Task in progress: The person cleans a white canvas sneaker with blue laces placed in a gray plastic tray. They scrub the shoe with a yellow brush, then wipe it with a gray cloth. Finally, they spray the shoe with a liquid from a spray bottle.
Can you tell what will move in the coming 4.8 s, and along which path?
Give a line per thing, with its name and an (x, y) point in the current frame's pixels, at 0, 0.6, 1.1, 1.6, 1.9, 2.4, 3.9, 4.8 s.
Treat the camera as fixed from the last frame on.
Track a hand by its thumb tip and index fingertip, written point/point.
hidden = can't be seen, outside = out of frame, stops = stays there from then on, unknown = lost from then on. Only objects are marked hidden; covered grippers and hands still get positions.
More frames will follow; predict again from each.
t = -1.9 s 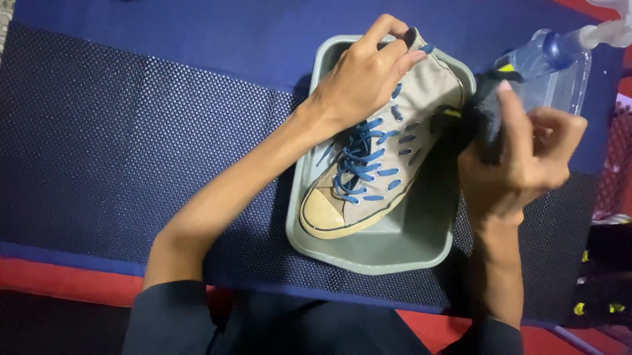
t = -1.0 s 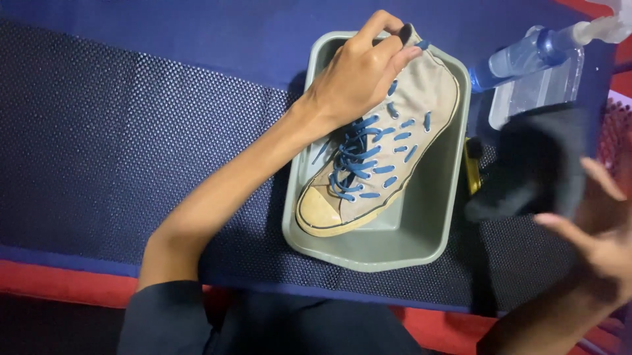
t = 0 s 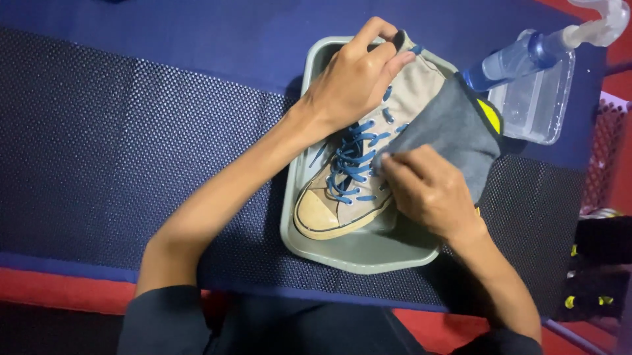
gray and yellow cloth: (454, 136) (438, 138) (439, 122) (438, 115) (428, 138) (420, 141) (433, 129) (455, 129)
white canvas sneaker with blue laces: (373, 153) (371, 154) (366, 147) (366, 152) (363, 153) (357, 152) (371, 152) (384, 151)
left hand: (410, 62)/(384, 72) (410, 62)/(383, 70) (409, 63)/(382, 69) (409, 61)/(384, 71) (410, 64)/(386, 69) (411, 62)/(384, 70) (409, 61)/(385, 69) (377, 166)/(342, 159)
right hand: (389, 165)/(387, 157) (376, 177)/(370, 164) (370, 158)/(364, 152) (387, 155)/(371, 148) (365, 172)/(374, 173) (357, 180)/(367, 183) (449, 169)/(436, 159) (447, 151)/(438, 141)

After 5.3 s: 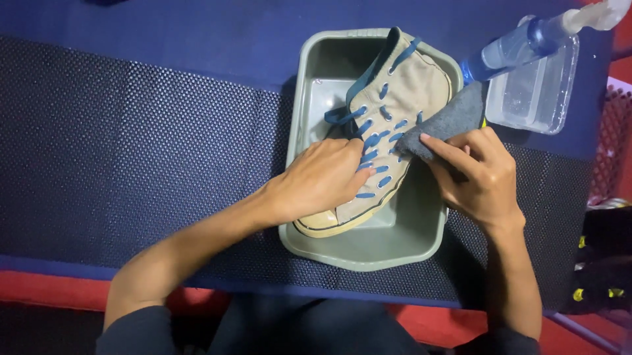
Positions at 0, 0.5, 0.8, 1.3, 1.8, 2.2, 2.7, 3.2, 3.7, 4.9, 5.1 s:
gray and yellow cloth: (449, 123) (420, 154) (416, 152) (411, 158) (414, 156) (424, 150) (411, 145) (418, 152) (412, 157) (405, 168) (395, 177)
white canvas sneaker with blue laces: (380, 148) (373, 142) (372, 142) (371, 139) (371, 139) (375, 140) (375, 143) (374, 139) stops
left hand: (370, 168)/(353, 163) (368, 156)/(356, 156) stops
right hand: (432, 151)/(427, 136) (372, 196)/(357, 186) (364, 191)/(356, 186) (354, 198)/(352, 194) (367, 200)/(361, 190) (366, 198)/(360, 189) (411, 166)/(397, 161) (367, 204)/(355, 194) (350, 201)/(356, 203) (373, 215)/(370, 213) (350, 226)/(337, 217)

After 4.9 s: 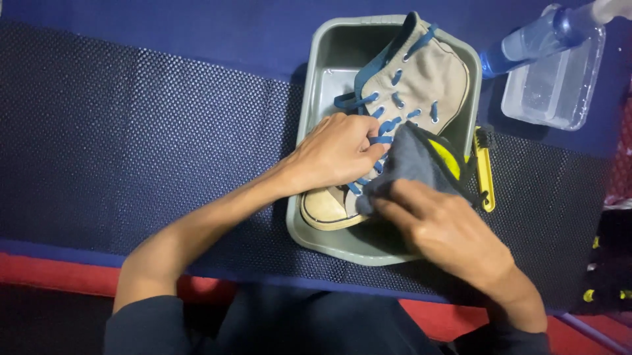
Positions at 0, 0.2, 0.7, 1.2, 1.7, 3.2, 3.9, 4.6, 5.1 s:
gray and yellow cloth: (420, 163) (410, 171) (432, 143) (627, 104) (483, 121) (497, 67) (483, 48) (488, 83) (525, 219)
white canvas sneaker with blue laces: (388, 130) (389, 129) (395, 137) (398, 139) (393, 143) (390, 142) (384, 146) (385, 142) (394, 142)
left hand: (377, 144)/(370, 152) (378, 145)/(370, 152) (383, 147)/(360, 157) (390, 116)/(364, 90) (407, 48)/(387, 61) (407, 41)/(381, 61) (401, 31)/(375, 59) (407, 27)/(372, 60) (407, 41)/(373, 64)
right hand: (385, 209)/(382, 208) (361, 220)/(348, 210) (429, 182)/(408, 173) outside (425, 165)/(408, 158) (479, 67)/(474, 60) (415, 71)/(407, 55) (485, 135)/(482, 125) (579, 211)/(594, 195)

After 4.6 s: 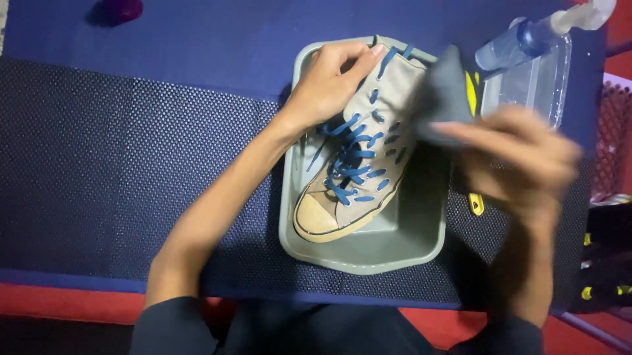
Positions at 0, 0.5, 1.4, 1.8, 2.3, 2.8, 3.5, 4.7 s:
gray and yellow cloth: (446, 97) (510, 218) (507, 209) stops
blue spray bottle: (523, 41) (523, 41) (510, 57) (533, 130) (444, 151) (544, 78) (499, 63) (520, 64)
white canvas sneaker with blue laces: (368, 153) (378, 153) (381, 150) (383, 151) (380, 153) (383, 149) (381, 152) (393, 150)
left hand: (380, 47)/(351, 78) (382, 59)/(352, 82) (383, 53)/(364, 82) (383, 50)/(354, 79) (383, 52)/(355, 81) (387, 57)/(367, 75) (377, 91)/(359, 91) (371, 114)/(374, 73)
right hand: (462, 141)/(457, 131) (565, 207)/(577, 191) (531, 29)/(588, 16) (546, 122)/(480, 100) (444, 155)/(416, 119) (556, 26)/(565, 51) (515, 9)/(510, 37) (520, 90)/(564, 37)

